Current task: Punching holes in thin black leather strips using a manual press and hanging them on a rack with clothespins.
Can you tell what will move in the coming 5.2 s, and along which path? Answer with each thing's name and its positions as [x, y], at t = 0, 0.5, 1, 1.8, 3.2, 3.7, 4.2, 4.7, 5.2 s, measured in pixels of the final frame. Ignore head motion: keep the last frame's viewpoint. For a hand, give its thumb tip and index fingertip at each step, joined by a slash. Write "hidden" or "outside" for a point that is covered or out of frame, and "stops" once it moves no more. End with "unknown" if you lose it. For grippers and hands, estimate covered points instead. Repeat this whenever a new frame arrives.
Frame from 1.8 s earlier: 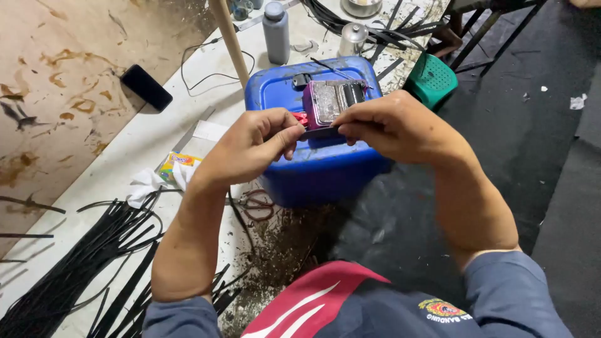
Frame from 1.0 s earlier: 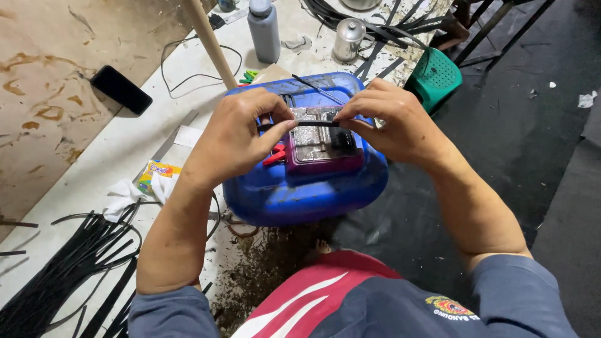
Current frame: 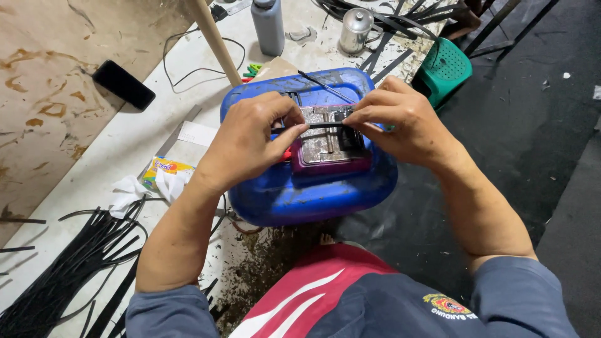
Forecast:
thin black leather strip: [326, 125] [348, 124] [341, 126] [348, 124] [339, 125] [338, 125] [343, 124] [352, 124] [354, 123]
left hand: [302, 128]/[301, 124] [326, 130]/[326, 125] [326, 133]/[329, 128] [323, 131]/[325, 127] stops
right hand: [351, 120]/[348, 124] [373, 121]/[372, 125] [355, 121]/[354, 129] [375, 121]/[374, 126] [353, 121]/[352, 126] [354, 121]/[350, 125] [362, 121]/[362, 124] [378, 120]/[377, 123] [381, 121]/[383, 123]

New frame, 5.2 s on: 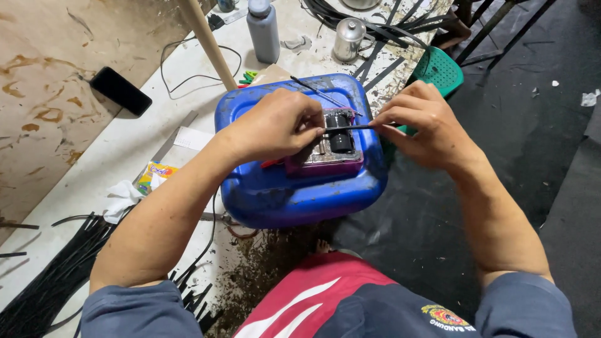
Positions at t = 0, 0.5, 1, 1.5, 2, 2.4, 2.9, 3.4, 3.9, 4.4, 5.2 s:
thin black leather strip: [347, 128] [334, 130] [333, 128] [334, 129] [339, 129] [344, 127] [342, 128] [336, 129] [334, 130] [335, 129] [340, 128]
right hand: [372, 126]/[375, 128] [347, 125]/[348, 127] [344, 125]/[349, 127] [344, 127]/[351, 128] [357, 127]/[363, 126] [366, 124]/[374, 126] [363, 125]/[369, 124] [348, 127]/[356, 126] [341, 128]/[353, 128] [345, 128]/[356, 127] [357, 126]/[368, 124]

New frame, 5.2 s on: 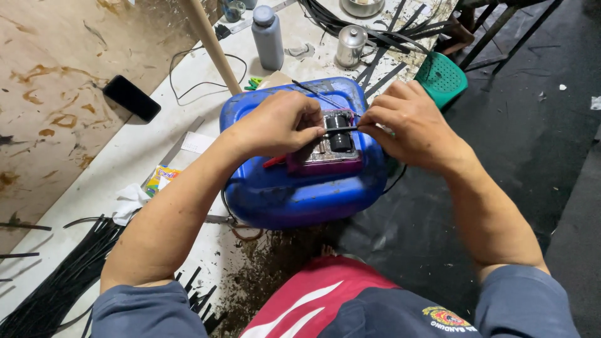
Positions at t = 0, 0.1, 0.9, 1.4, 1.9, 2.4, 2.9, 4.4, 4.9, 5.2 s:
right hand: [358, 128]/[369, 126] [368, 127]/[377, 126] [347, 130]/[359, 130] [355, 127]/[367, 125] [369, 128]/[381, 129] [372, 128]/[382, 127] [371, 124]/[382, 124] [347, 126]/[359, 123] [356, 127]/[367, 123] [375, 127]/[385, 123]

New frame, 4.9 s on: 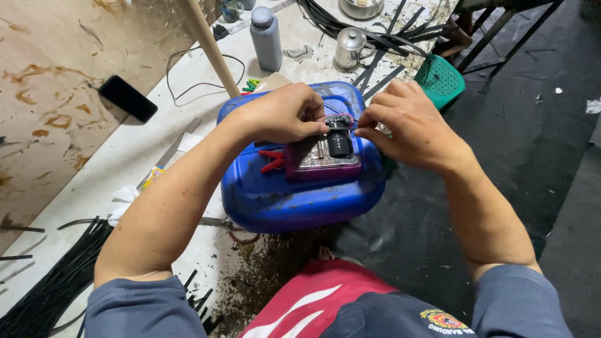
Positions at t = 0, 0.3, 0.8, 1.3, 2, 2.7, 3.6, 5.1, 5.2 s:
thin black leather strip: [342, 128] [351, 129] [345, 126] [339, 126] [328, 128] [353, 126] [389, 123] [412, 146] [408, 156]
left hand: [323, 132]/[317, 132] [323, 131]/[317, 131] [323, 128]/[319, 128] [322, 126]/[320, 127] [306, 129]/[306, 131] [327, 129]/[331, 128] [357, 123]/[366, 102] [381, 168]/[372, 172] [388, 171]/[382, 173]
right hand: [355, 131]/[367, 127] [374, 131]/[385, 127] [345, 132]/[359, 123] [348, 126]/[359, 122] [345, 125]/[348, 122] [372, 124]/[378, 126] [410, 124]/[408, 121] [417, 149]/[419, 144] [422, 156]/[420, 158]

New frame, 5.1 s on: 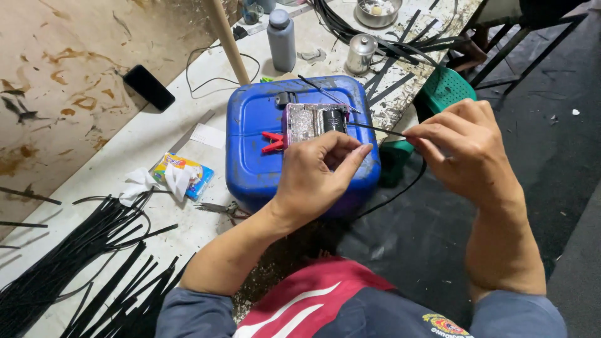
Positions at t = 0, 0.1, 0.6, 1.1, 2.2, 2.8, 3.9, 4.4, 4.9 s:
thin black leather strip: [404, 136] [399, 145] [390, 243] outside outside outside outside hidden hidden
left hand: [369, 150]/[362, 154] [375, 152]/[370, 156] [368, 232]/[371, 247] outside unknown
right hand: [408, 138]/[410, 134] [411, 145]/[410, 147] [402, 250]/[403, 245] outside outside outside outside unknown

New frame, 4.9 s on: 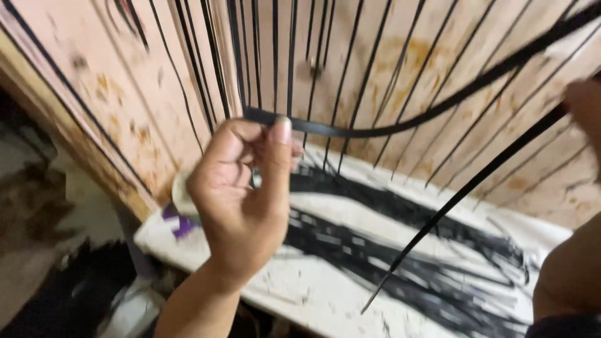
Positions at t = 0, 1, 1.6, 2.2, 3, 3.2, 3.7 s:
thin black leather strip: [460, 97] outside hidden hidden hidden hidden hidden
right hand: [567, 104]/[568, 88] [393, 76]/[419, 81] unknown

